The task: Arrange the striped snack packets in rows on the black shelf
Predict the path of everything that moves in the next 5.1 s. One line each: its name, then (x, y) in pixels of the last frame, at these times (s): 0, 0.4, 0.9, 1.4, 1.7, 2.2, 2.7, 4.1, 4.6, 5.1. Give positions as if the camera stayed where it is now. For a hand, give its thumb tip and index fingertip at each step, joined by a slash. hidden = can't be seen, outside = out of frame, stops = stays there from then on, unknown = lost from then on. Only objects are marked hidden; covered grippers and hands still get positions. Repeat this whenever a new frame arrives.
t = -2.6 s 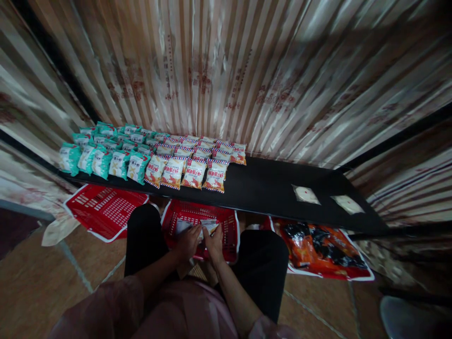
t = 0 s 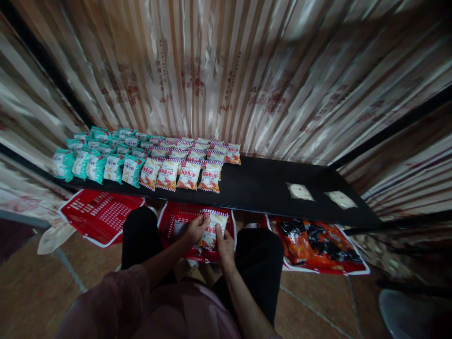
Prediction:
striped snack packet: (213, 230) (218, 226) (224, 219) (237, 211) (239, 203) (240, 190) (241, 177) (238, 160) stops
left hand: (212, 219)/(213, 220) (217, 223)/(216, 219) (220, 212)/(220, 212) (232, 212)/(230, 205) (234, 207)/(233, 200) (235, 194)/(233, 188) (236, 187)/(234, 177) (236, 176)/(233, 167) stops
right hand: (218, 226)/(213, 226) (222, 223)/(217, 223) (227, 225)/(224, 217) (239, 217)/(238, 210) (242, 209)/(240, 205) (243, 195)/(242, 194) (243, 183)/(243, 182) unknown

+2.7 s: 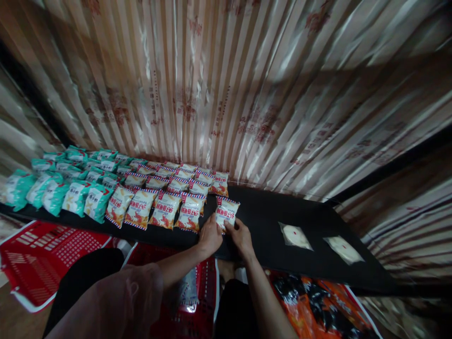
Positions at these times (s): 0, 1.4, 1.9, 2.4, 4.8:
striped snack packet: (226, 213) (224, 190) (222, 189) (222, 189) (219, 192)
left hand: (218, 227)/(216, 213) (219, 212)/(217, 200) stops

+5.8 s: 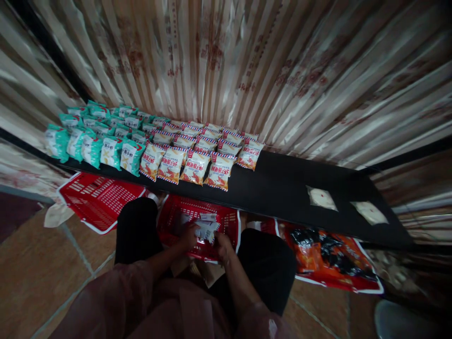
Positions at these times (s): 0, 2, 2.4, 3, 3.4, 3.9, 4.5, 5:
striped snack packet: (206, 231) (204, 238) (204, 238) (207, 236) (210, 234) (219, 232) (229, 224) (240, 214)
left hand: (193, 238)/(202, 230) (202, 236)/(204, 231) (207, 231)/(206, 230) (211, 229)/(204, 225) (211, 225)/(209, 217) (221, 222)/(217, 219) (227, 224)/(223, 221) (236, 212)/(232, 210)

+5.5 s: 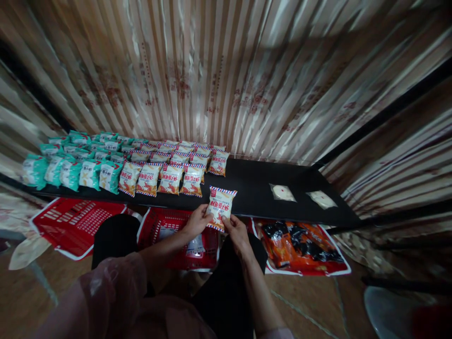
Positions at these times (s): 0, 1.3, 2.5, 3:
striped snack packet: (220, 208) (223, 181) (219, 169) (219, 169)
left hand: (213, 215)/(212, 208) (218, 196)/(214, 183) (216, 191)/(213, 178) (216, 192)/(213, 179)
right hand: (222, 217)/(219, 214) (224, 189)/(223, 190) (222, 177)/(221, 176) (221, 178)/(223, 175)

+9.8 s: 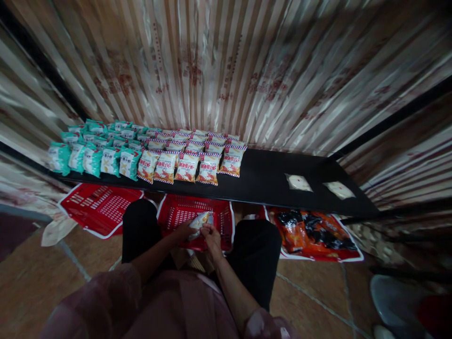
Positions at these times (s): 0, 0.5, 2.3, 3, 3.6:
right hand: (202, 228)/(203, 226) (202, 228)/(204, 226) (199, 228)/(195, 219) (202, 223)/(202, 216) (205, 220)/(205, 216)

